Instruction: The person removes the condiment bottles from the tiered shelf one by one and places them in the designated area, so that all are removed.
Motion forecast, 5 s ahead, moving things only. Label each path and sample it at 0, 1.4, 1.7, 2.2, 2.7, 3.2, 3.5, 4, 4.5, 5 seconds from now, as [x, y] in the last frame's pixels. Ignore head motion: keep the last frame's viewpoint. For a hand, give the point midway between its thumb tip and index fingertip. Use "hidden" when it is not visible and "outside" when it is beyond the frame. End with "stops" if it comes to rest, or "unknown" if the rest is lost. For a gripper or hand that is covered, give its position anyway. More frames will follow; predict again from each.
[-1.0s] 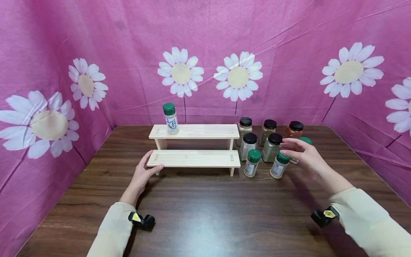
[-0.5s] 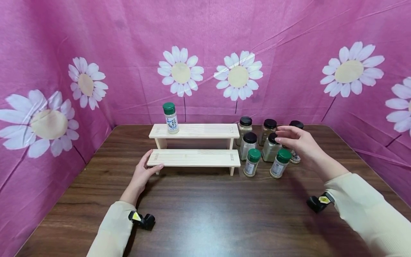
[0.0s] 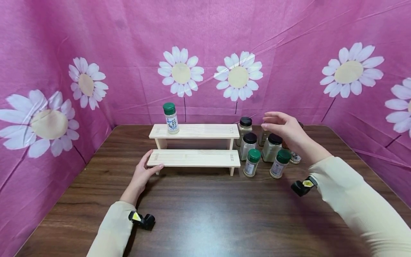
green-capped spice bottle with blue and white label: [171, 119] [171, 119] [171, 119] [171, 119] [171, 119] [171, 118] [173, 119] [175, 118] [182, 111] [196, 104]
right hand: [268, 119] [206, 106] [195, 108] [184, 112] [175, 113] [173, 114] [173, 114] [175, 113] [183, 107] [197, 99]

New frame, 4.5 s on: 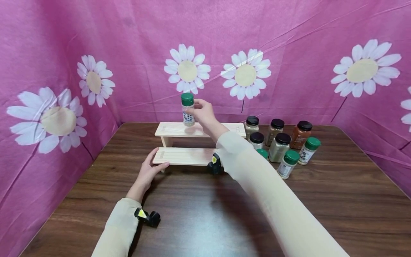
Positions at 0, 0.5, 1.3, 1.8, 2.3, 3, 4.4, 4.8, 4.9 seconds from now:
green-capped spice bottle with blue and white label: [188, 109] [202, 103] [231, 101] [253, 102] [279, 108] [311, 121] hidden [318, 167] [318, 168]
right hand: [189, 105] [204, 98] [233, 95] [256, 96] [285, 102] [319, 117] unknown

